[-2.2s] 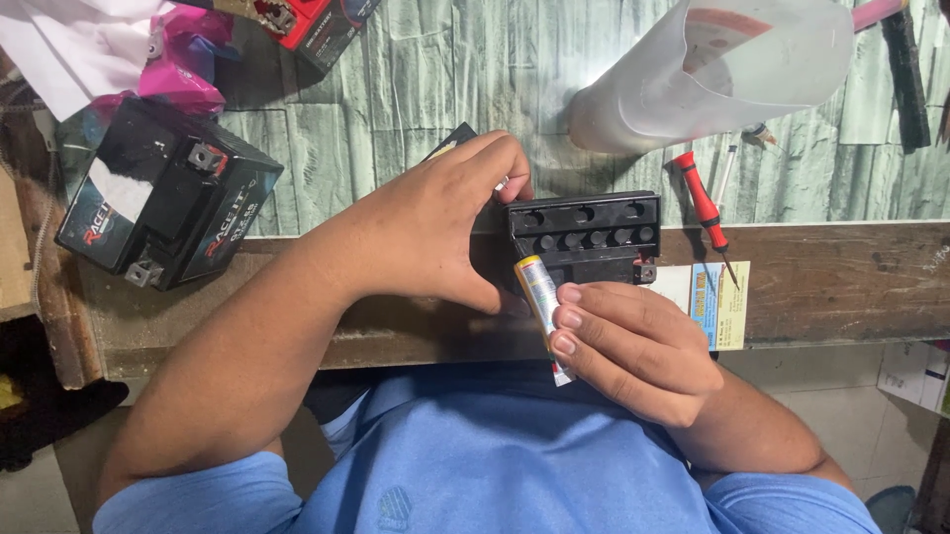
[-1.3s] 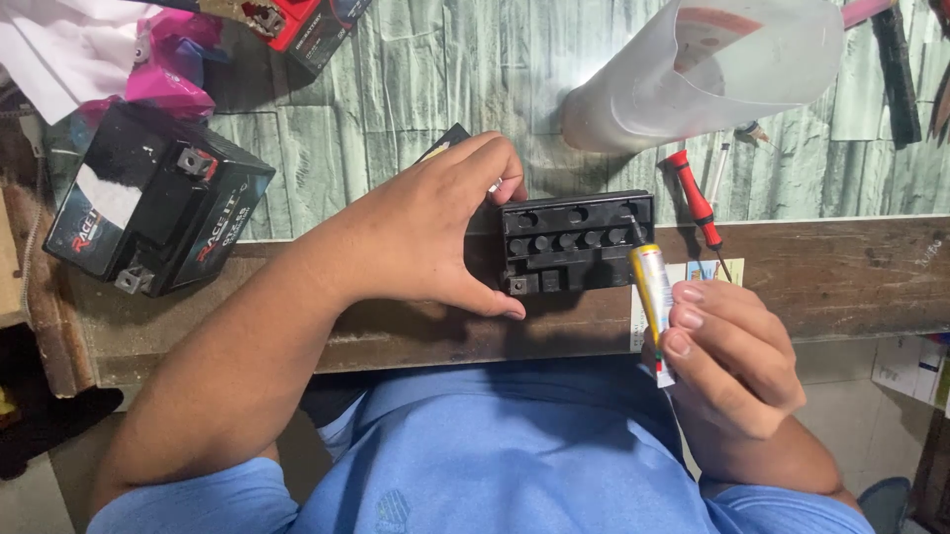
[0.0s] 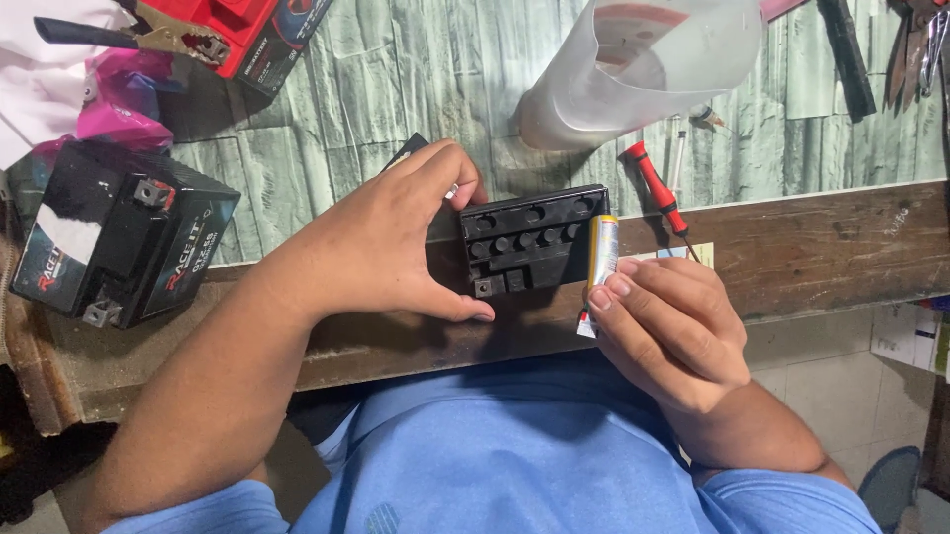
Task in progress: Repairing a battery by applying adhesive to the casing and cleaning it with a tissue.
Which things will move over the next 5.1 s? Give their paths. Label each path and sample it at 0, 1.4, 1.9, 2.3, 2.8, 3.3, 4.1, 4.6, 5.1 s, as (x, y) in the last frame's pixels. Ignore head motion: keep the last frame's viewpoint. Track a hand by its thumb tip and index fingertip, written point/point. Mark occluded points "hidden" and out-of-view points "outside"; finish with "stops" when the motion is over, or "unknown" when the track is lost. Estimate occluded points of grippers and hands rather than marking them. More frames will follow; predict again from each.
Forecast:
yellow and silver adhesive tube: (601, 264) (613, 284) (741, 266) (750, 191) (750, 180) (659, 246) (657, 232) (664, 253) (657, 255)
small white tube cap: (450, 191) (452, 192) (453, 191) (452, 191) (453, 191) (437, 173) (473, 229) (503, 277) (503, 273)
left hand: (486, 321)/(449, 213) (487, 319)/(454, 213) (484, 318)/(454, 212) (484, 320)/(451, 212) (485, 323)/(452, 213) (470, 375)/(458, 194) (460, 258)/(507, 218) (488, 287)/(504, 247) (488, 285)/(503, 249)
right hand: (595, 292)/(595, 298) (616, 316)/(612, 321) (779, 310)/(807, 307) (791, 194)/(789, 170) (779, 172)/(762, 152) (700, 277)/(738, 266) (716, 237)/(733, 220) (723, 249)/(733, 233) (719, 256)/(734, 237)

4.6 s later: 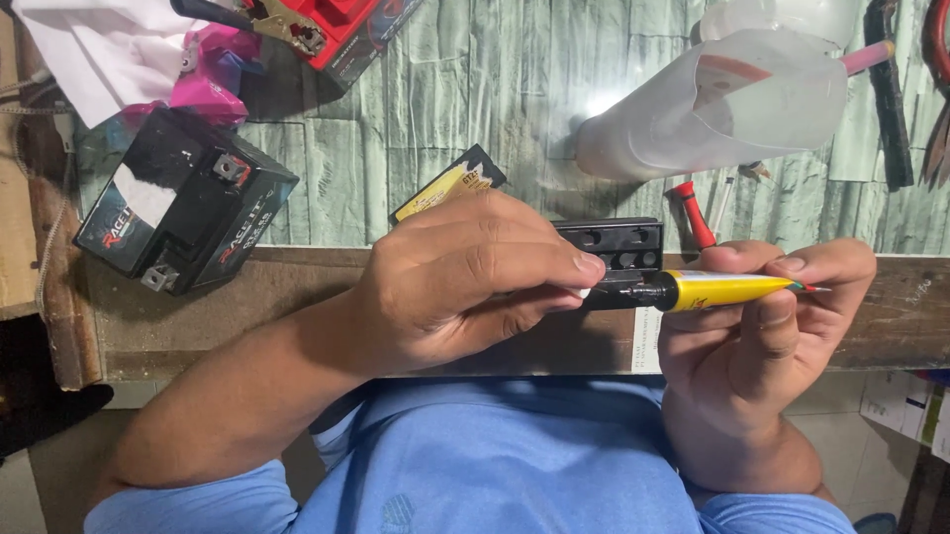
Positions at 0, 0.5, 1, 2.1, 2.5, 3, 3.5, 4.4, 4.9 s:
yellow and silver adhesive tube: (715, 289) (708, 290) (705, 293) (700, 289) (700, 289) (703, 291) (705, 294) (715, 289) (667, 300)
right hand: (780, 294)/(787, 280) (775, 300)/(787, 283) (774, 302)/(789, 286) (775, 302)/(786, 285) (771, 303)/(786, 287) (775, 306)/(790, 290) (776, 309)/(786, 294) (787, 319)/(826, 305) (721, 327)/(759, 314)

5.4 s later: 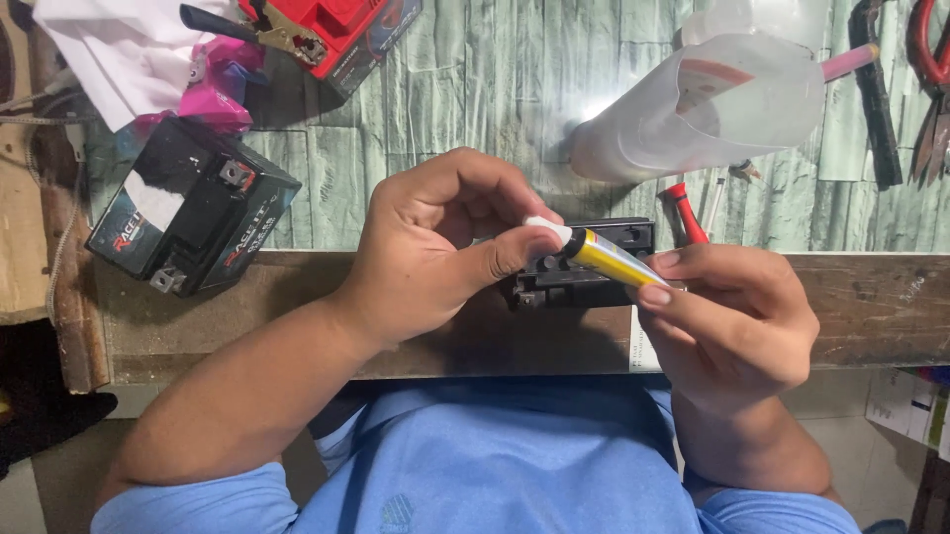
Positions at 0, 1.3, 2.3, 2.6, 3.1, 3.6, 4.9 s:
yellow and silver adhesive tube: (613, 261) (686, 103) (674, 260) (674, 203) (740, 282) (747, 309) hidden
small white tube cap: (546, 228) (643, 47) (726, 196) (686, 158) (768, 291) (788, 307) hidden
left hand: (550, 248)/(531, 214) (731, 98)/outside (734, 264)/(686, 48) (708, 225)/(625, 10) unknown
right hand: (645, 292)/(650, 293) (782, 170)/(722, 70) (811, 321)/(606, 339) (646, 230)/(762, 149) (809, 385)/(639, 322) (852, 392)/(647, 363) outside

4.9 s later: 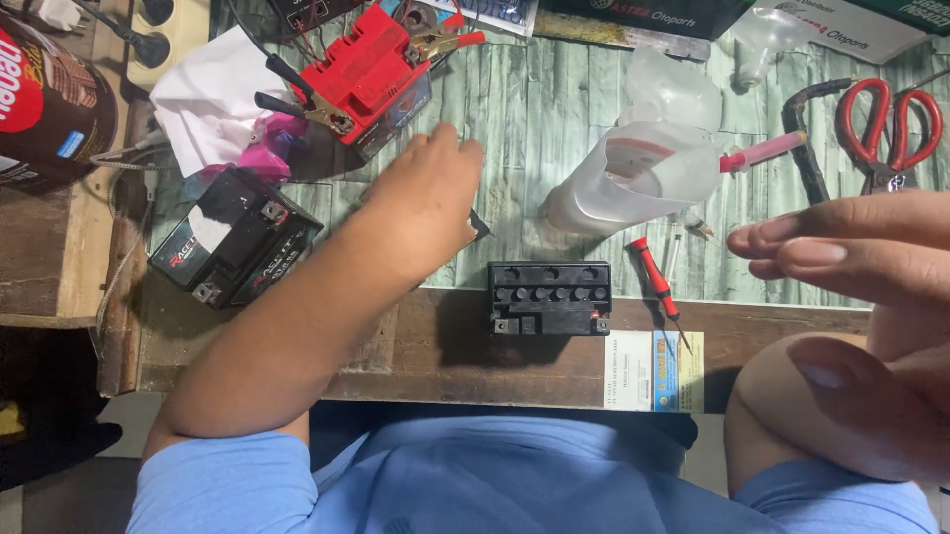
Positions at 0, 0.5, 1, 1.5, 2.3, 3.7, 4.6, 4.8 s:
black battery cover with yellow label: (477, 227) (476, 228) (482, 216) (619, 292) (571, 309) (556, 285) stops
left hand: (464, 231)/(463, 174) (446, 244)/(471, 198) (473, 218)/(489, 201) (602, 304)/(633, 287) (525, 335)/(533, 322) (506, 311)/(514, 302) (504, 306)/(511, 296) (510, 318)/(513, 296)
right hand: (815, 346)/(810, 250) (829, 357)/(840, 264) (666, 368)/(626, 304) (643, 299)/(648, 274) (636, 328)/(642, 312) (614, 314)/(616, 307) (614, 310)/(613, 302) (623, 309)/(609, 301)

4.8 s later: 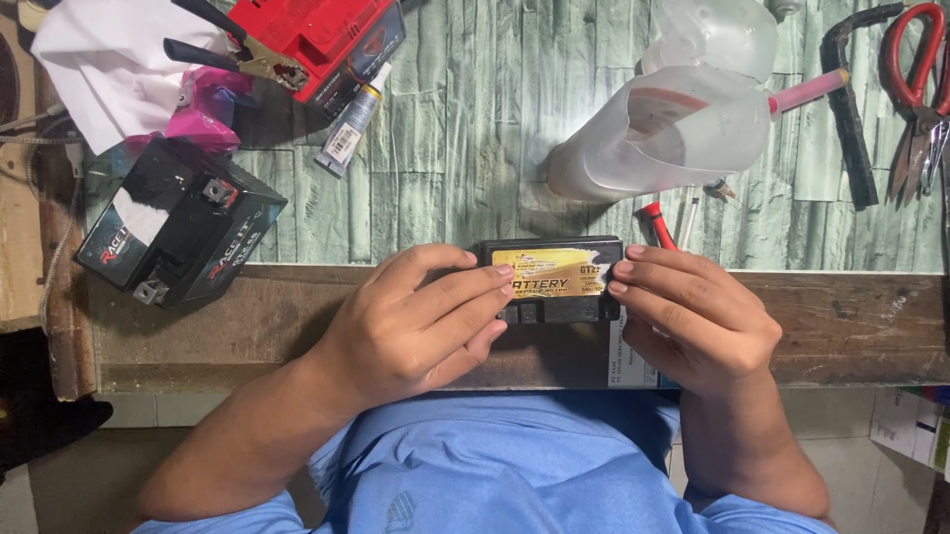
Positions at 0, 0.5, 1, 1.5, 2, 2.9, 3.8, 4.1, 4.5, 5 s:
pink tissue pack: (190, 111) (190, 111) (190, 111) (190, 111) (190, 111) hidden (286, 338) (417, 344) (412, 329) (405, 344)
white tissue sheet: (117, 65) (117, 65) (117, 65) (117, 65) (117, 65) hidden (295, 456) (451, 420) (446, 456) (508, 399)
left hand: (501, 314)/(504, 290) (556, 372)/(549, 282) (570, 334)/(579, 271) (576, 347)/(587, 271) (559, 361)/(562, 277) unknown
right hand: (630, 299)/(614, 288) (645, 307)/(611, 291) (652, 317)/(612, 292) (650, 317)/(615, 294) (646, 328)/(595, 294) (647, 356)/(619, 343) (516, 472)/(503, 452) (472, 410)/(438, 377) (478, 439)/(465, 414) (550, 379)/(544, 387)

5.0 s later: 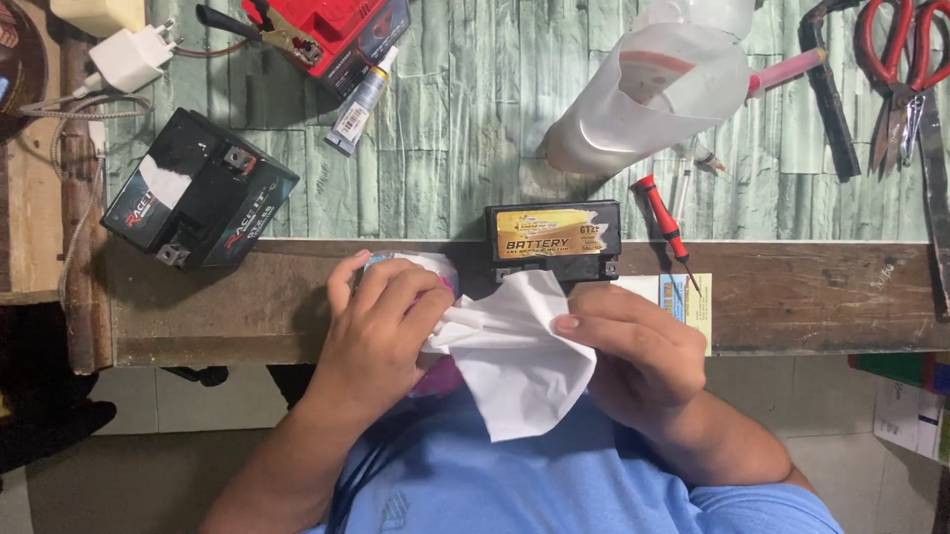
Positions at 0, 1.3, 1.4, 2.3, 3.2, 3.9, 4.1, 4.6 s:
pink tissue pack: (416, 311) (213, 217) (110, 104) outside (154, 31) stops
white tissue sheet: (517, 353) (804, 255) (794, 263) (768, 257) (721, 284) (766, 281) (739, 273) (756, 254)
left hand: (433, 310)/(449, 305) (207, 253)/(170, 207) (55, 111)/(23, 62) outside (385, 262)/(417, 225) (559, 293)/(570, 235) (546, 294)/(573, 233) (544, 305)/(566, 249)
right hand: (557, 328)/(552, 328) (859, 217)/(905, 219) (850, 210)/(883, 221) (802, 221)/(820, 198) (763, 258)/(743, 235) (817, 247)/(790, 232) (775, 240)/(782, 224) (777, 227)/(796, 226)

